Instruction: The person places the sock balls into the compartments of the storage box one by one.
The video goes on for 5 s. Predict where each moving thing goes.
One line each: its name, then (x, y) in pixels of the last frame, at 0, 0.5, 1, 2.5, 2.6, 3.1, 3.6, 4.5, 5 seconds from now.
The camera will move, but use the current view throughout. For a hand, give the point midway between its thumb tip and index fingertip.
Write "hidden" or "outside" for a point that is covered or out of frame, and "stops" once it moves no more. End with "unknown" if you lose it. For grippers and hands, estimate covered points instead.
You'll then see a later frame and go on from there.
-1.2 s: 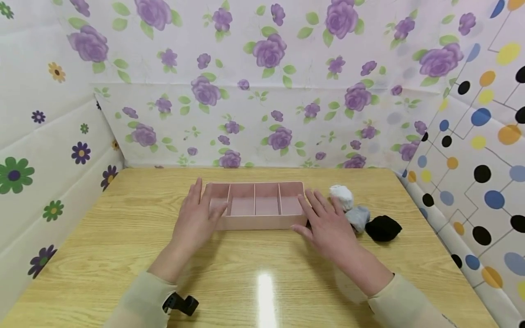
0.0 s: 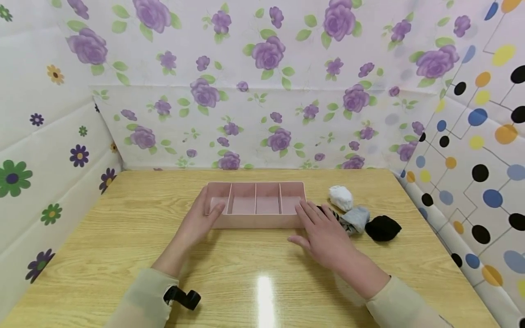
black sock ball: (382, 229) (382, 229) (382, 229) (381, 229) (381, 229) (381, 229) (384, 229) (352, 196) (328, 191)
right hand: (289, 220) (291, 218) (307, 213) (371, 222) (372, 223) (374, 226) (377, 225) (345, 194) (322, 190)

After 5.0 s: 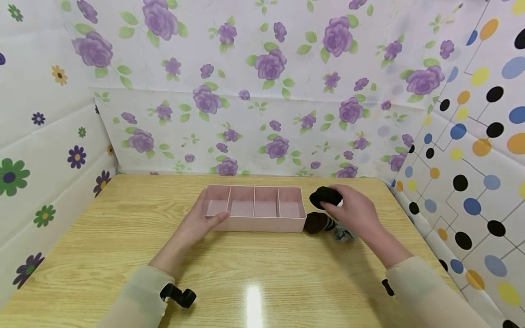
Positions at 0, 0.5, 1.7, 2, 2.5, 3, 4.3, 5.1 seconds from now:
black sock ball: (326, 197) (308, 196) (290, 202) (290, 203) (290, 209) stops
right hand: (320, 196) (303, 195) (284, 199) (285, 198) (284, 203) (290, 201) (340, 204) (343, 222)

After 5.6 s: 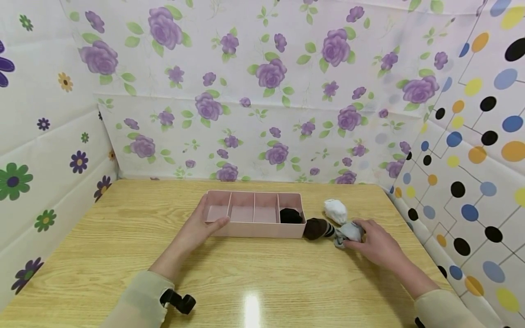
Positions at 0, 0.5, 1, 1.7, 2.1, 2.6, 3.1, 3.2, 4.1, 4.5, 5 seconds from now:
gray sock ball: (349, 234) (349, 234) (353, 229) (347, 211) (333, 203) (308, 198) (288, 200) (285, 201) (266, 209) stops
right hand: (342, 230) (344, 232) (349, 225) (344, 207) (329, 199) (304, 194) (285, 195) (282, 196) (264, 203) stops

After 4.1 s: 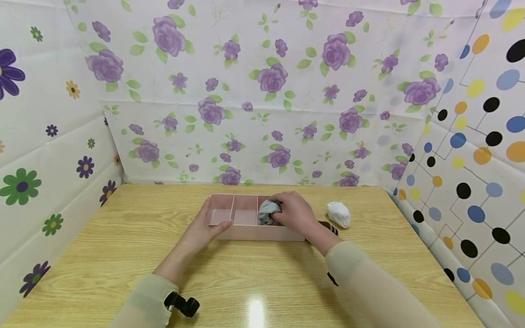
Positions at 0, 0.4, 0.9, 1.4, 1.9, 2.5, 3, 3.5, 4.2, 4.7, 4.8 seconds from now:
right hand: (267, 206) (264, 209) (265, 209) (274, 203) (293, 200) (316, 200) (330, 202) (332, 205) stops

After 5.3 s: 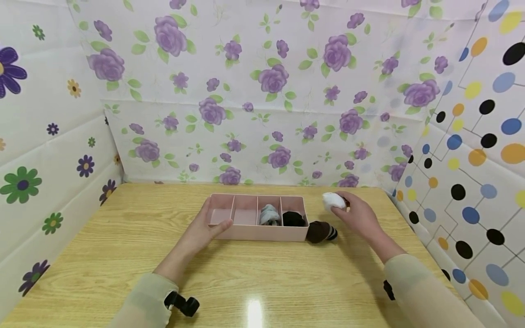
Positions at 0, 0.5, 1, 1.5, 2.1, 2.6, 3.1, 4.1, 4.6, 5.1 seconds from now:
white sock ball: (334, 201) (324, 195) (307, 192) (293, 190) (270, 195) (256, 199) (247, 202) (243, 209) stops
right hand: (328, 199) (318, 193) (301, 190) (287, 189) (266, 194) (252, 197) (244, 199) (239, 206) (240, 207) (251, 201)

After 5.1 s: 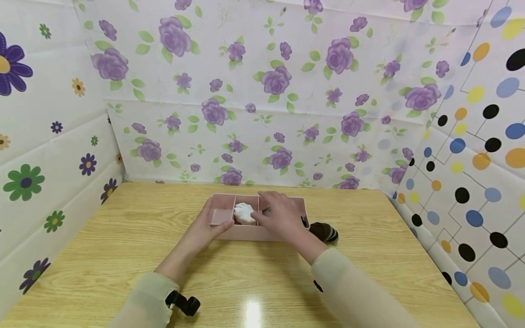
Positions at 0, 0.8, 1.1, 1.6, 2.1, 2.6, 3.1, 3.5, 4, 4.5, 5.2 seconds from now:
brown striped sock ball: (323, 231) (323, 231) (323, 231) (323, 231) (323, 231) (323, 231) (322, 230) (322, 231) (324, 231) (329, 227) (323, 206)
right hand: (252, 201) (279, 205) (294, 206) (311, 208) (315, 216) (312, 223) (311, 227) (312, 228) (315, 230) (321, 226) (315, 204)

